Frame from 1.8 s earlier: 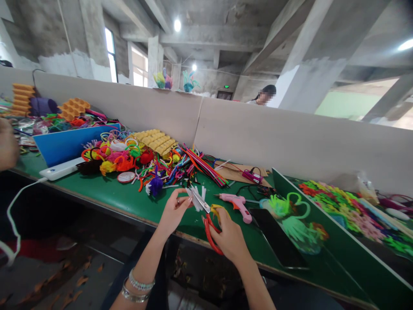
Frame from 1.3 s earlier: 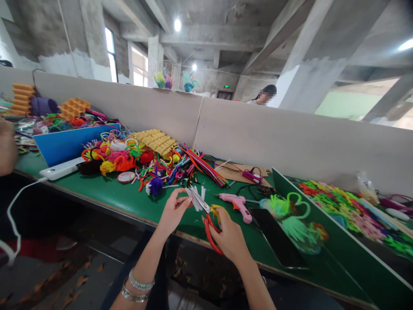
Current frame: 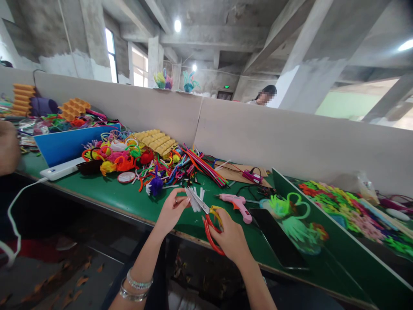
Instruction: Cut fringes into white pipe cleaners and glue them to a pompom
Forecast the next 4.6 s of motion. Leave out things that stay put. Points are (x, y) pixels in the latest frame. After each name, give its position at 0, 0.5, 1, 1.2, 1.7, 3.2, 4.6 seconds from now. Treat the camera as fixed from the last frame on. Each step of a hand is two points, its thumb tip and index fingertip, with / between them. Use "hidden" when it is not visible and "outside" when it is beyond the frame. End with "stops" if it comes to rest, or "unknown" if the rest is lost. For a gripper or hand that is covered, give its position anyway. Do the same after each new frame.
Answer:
red and yellow handled scissors: (209, 214) (209, 213) (210, 214) (210, 214) (210, 214) (210, 214) (220, 206)
right hand: (210, 223)/(211, 213) (210, 222)/(213, 213) (210, 222)/(212, 212) (210, 222)/(212, 212) (209, 223)/(211, 212) (210, 223)/(211, 212) (218, 213)/(229, 202)

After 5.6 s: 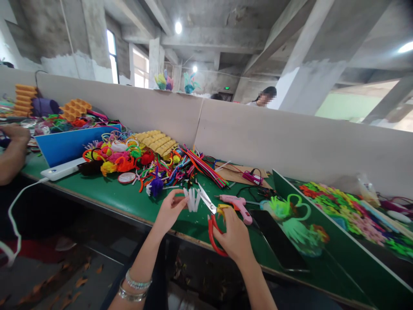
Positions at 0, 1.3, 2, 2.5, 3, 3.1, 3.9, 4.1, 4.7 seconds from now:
left hand: (189, 198)/(186, 193) (194, 201)/(192, 196) (194, 202)/(192, 196) (194, 202)/(191, 196) (188, 199)/(185, 193) (187, 198)/(184, 193) (187, 198)/(185, 193) (191, 200)/(189, 195) (192, 202)/(193, 199)
right hand: (213, 221)/(218, 212) (211, 224)/(213, 216) (210, 223)/(213, 218) (210, 223)/(213, 217) (215, 217)/(223, 208) (216, 216)/(225, 207) (213, 221)/(222, 209) (210, 223)/(217, 212) (210, 224)/(214, 214)

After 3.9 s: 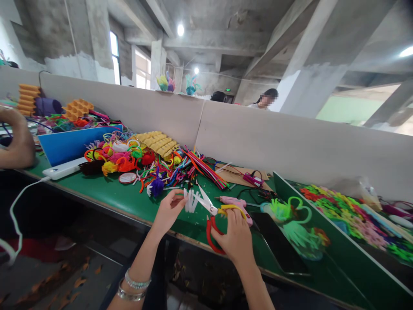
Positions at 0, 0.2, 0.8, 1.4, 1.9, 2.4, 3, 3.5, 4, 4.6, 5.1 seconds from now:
bunch of white pipe cleaners: (191, 201) (195, 205) (197, 208) (196, 205) stops
left hand: (187, 199)/(185, 194) (191, 201)/(190, 196) (193, 204)/(193, 200) (190, 199)/(192, 195) (191, 201)/(191, 197) (193, 202)/(191, 198) (193, 203)/(191, 198) (193, 203)/(191, 198) (192, 202)/(191, 197) stops
right hand: (213, 222)/(222, 211) (210, 225)/(217, 214) (210, 226)/(214, 216) (209, 224)/(215, 215) (209, 226)/(213, 216) (209, 226)/(212, 216) (209, 226)/(211, 216) (209, 225)/(212, 216) (212, 222)/(217, 215) (209, 225)/(215, 214) (209, 225)/(213, 215)

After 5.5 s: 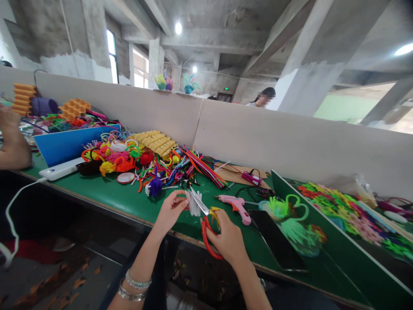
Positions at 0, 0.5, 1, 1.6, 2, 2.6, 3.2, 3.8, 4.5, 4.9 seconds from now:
red and yellow handled scissors: (209, 215) (209, 215) (209, 215) (222, 207) (226, 207) (229, 208) (227, 217) (233, 213) (229, 215) (229, 215)
bunch of white pipe cleaners: (194, 204) (194, 204) (195, 204) (192, 201) (187, 205) (193, 208) (204, 224) (208, 217) (208, 222) (210, 221)
left hand: (190, 200)/(187, 194) (190, 200)/(188, 195) (191, 200)/(188, 195) (187, 198)/(181, 191) (184, 200)/(178, 192) (189, 201)/(187, 196) (204, 215)/(204, 210) (206, 215)/(208, 207) (206, 220)/(208, 206) (206, 225)/(209, 219)
right hand: (206, 224)/(210, 215) (207, 224)/(210, 215) (208, 223)/(209, 215) (219, 215)/(229, 204) (231, 215)/(231, 205) (221, 211)/(225, 209) (209, 220)/(213, 218) (218, 213)/(221, 214) (213, 216)/(218, 217) (214, 214)/(219, 216)

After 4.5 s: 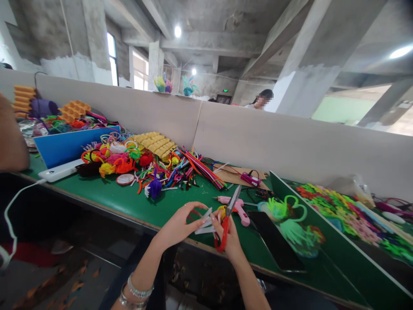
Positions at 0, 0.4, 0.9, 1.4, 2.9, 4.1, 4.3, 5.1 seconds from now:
red and yellow handled scissors: (227, 216) (228, 215) (230, 215) (221, 217) (212, 217) stops
bunch of white pipe cleaners: (206, 223) (208, 222) (197, 204) (196, 205) (192, 208) stops
left hand: (204, 221)/(207, 207) (204, 225)/(208, 220) (199, 207)/(200, 205) (195, 202)/(199, 199) (194, 203)/(191, 197) stops

